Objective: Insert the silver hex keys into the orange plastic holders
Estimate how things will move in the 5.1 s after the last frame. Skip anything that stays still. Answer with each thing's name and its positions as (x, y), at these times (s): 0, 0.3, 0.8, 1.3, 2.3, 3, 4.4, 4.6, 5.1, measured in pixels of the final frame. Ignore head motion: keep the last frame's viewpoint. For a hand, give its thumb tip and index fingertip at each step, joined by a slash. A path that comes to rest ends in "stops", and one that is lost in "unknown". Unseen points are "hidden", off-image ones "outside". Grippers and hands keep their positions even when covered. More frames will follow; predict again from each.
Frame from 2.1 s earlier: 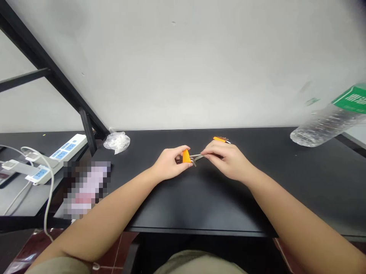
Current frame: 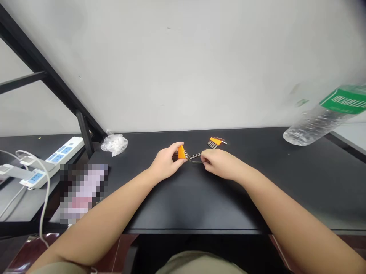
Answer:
orange plastic hex key holder: (181, 153) (183, 155) (183, 157) (185, 159) (186, 161) (184, 157) (186, 162) stops
silver hex key: (197, 162) (192, 153) (192, 154) (193, 155) (192, 159) hidden hidden hidden hidden
left hand: (185, 160)/(185, 144) (187, 162)/(186, 147) (187, 164)/(187, 150) (189, 166)/(189, 153) (190, 168)/(191, 154) (188, 165)/(188, 149) (190, 169)/(191, 155) stops
right hand: (208, 163)/(207, 165) (202, 155)/(197, 157) (202, 156)/(195, 158) (202, 156)/(195, 158) (198, 159)/(193, 162) (207, 159)/(206, 162) (203, 159)/(197, 161) (203, 157)/(197, 160) (202, 160)/(196, 163)

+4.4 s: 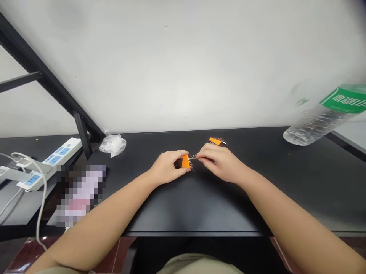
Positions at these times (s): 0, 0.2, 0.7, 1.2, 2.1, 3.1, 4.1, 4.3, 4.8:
left hand: (189, 169)/(190, 155) (189, 168)/(189, 154) (188, 168)/(191, 154) (192, 174)/(196, 158) (190, 170)/(193, 153) (186, 164)/(186, 149) (188, 168)/(190, 153) (189, 169)/(190, 155) (190, 172)/(192, 157)
right hand: (203, 159)/(197, 162) (203, 158)/(197, 161) (202, 160)/(196, 163) (199, 160)/(200, 160) (198, 157)/(197, 159) (208, 161)/(208, 163) (202, 158)/(197, 161) (202, 158)/(196, 160) (196, 158)/(193, 157)

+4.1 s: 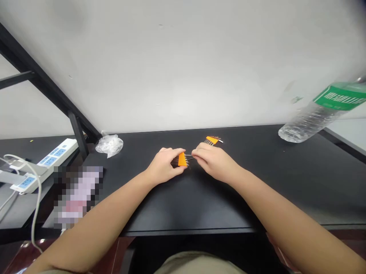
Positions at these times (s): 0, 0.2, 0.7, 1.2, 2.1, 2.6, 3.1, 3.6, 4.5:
orange plastic hex key holder: (182, 160) (182, 162) (184, 164) (184, 163) (180, 156) (181, 160) (183, 162) (185, 166) (182, 159)
silver hex key: hidden hidden hidden hidden (197, 162) (188, 154) (188, 156) (188, 159) hidden
left hand: (185, 168)/(186, 153) (185, 169)/(187, 155) (186, 172)/(188, 156) (187, 171)/(189, 156) (183, 164)/(182, 147) (185, 167)/(185, 154) (186, 170)/(187, 157) (187, 172)/(190, 162) (186, 167)/(185, 153)
right hand: (198, 157)/(193, 160) (198, 158)/(192, 160) (192, 157)/(189, 157) (190, 158)/(188, 160) (202, 163)/(202, 165) (197, 160)/(195, 160) (195, 159)/(192, 162) (193, 161)/(190, 164) (184, 168)/(185, 163)

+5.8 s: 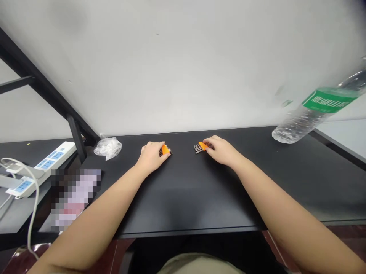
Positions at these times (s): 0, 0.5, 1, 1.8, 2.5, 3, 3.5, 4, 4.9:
orange plastic hex key holder: (203, 145) (182, 158) (176, 166) (179, 163) (180, 160) (181, 160) (180, 164) (174, 166) (175, 168)
bunch of silver hex keys: (198, 148) (179, 156) (174, 167) (176, 164) (176, 165) (178, 163) (183, 159) stops
left hand: (170, 155)/(167, 145) (182, 168)/(182, 154) (179, 172)/(178, 167) (181, 168)/(180, 160) (181, 156)/(179, 154) (186, 165)/(185, 157) (182, 168)/(178, 169) (177, 171)/(173, 170) (177, 173)/(182, 161)
right hand: (210, 147)/(205, 144) (186, 164)/(186, 163) (183, 169)/(182, 172) (185, 161)/(186, 162) (183, 155)/(180, 156) (187, 155)/(186, 160) (189, 160)/(189, 162) (191, 155)/(192, 157) (194, 161)/(188, 155)

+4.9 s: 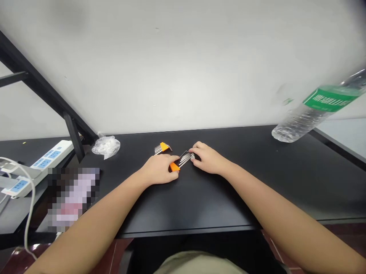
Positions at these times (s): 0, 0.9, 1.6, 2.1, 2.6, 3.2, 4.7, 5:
orange plastic hex key holder: (174, 167) (175, 164) (175, 158) (172, 150) (175, 152) stops
silver hex key: hidden hidden hidden hidden hidden hidden (187, 166) (188, 153)
left hand: (176, 172)/(182, 160) (179, 169)/(182, 156) (179, 164)/(179, 151) (176, 157)/(176, 143) stops
right hand: (194, 160)/(188, 154) (191, 160)/(187, 155) (193, 162)/(191, 164) (198, 156)/(192, 158) (195, 153)/(192, 155) (196, 153)/(194, 154) (198, 165)/(196, 167) (196, 155)/(195, 156)

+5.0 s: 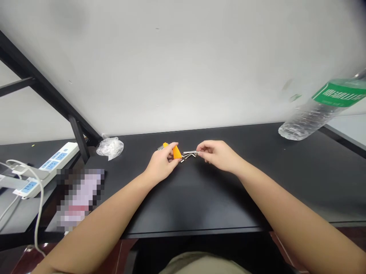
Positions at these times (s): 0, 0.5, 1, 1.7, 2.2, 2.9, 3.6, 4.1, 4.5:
orange plastic hex key holder: (177, 153) (178, 156) (181, 158) (175, 156) (177, 158) (178, 161) (183, 165) (177, 156) (174, 156)
silver hex key: hidden hidden hidden (193, 163) (187, 157) (187, 158) (187, 162) hidden hidden
silver hex key: hidden hidden hidden hidden hidden hidden hidden (189, 155) (194, 162)
left hand: (179, 159)/(180, 145) (181, 162)/(182, 149) (184, 165)/(186, 153) (177, 164)/(181, 152) (180, 166)/(183, 154) (183, 168)/(184, 157) (185, 170)/(186, 166) (180, 163)/(183, 151) (176, 164)/(180, 152)
right hand: (200, 155)/(198, 155) (200, 152)/(194, 155) (193, 161)/(185, 161) (201, 165)/(201, 166) (195, 156)/(191, 160) (196, 156)/(192, 160) (188, 165)/(187, 165) (193, 159)/(188, 156) (200, 165)/(201, 166)

